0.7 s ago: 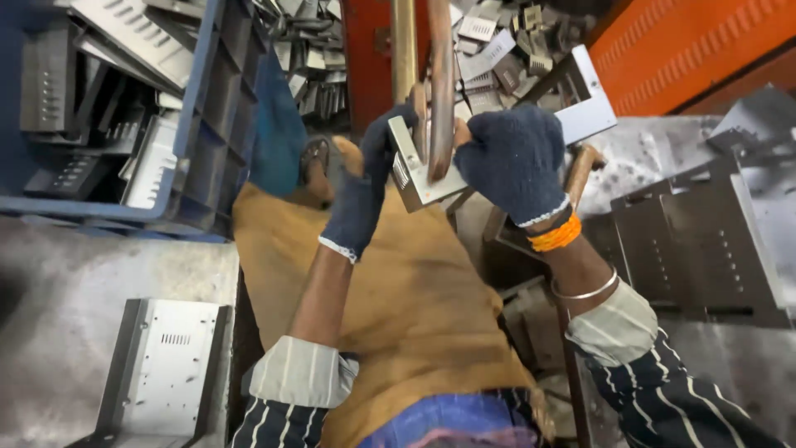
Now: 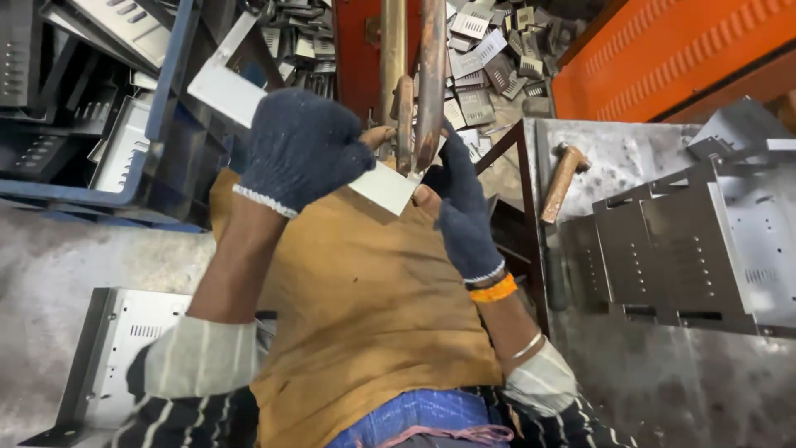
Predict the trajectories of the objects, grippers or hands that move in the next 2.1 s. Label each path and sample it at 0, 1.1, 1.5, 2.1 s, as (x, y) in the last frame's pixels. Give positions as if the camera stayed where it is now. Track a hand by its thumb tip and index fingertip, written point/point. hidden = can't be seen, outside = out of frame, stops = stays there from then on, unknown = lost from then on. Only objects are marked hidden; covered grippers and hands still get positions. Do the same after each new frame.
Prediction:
bent sheet-metal panel with flanges: (311, 131) (330, 108) (403, 245) outside
left hand: (387, 132)/(352, 146) (402, 115)/(366, 122) (468, 223)/(442, 250) (622, 265)/(628, 252)
right hand: (414, 189)/(441, 123) (478, 135)/(451, 98) (505, 182)/(481, 213) outside

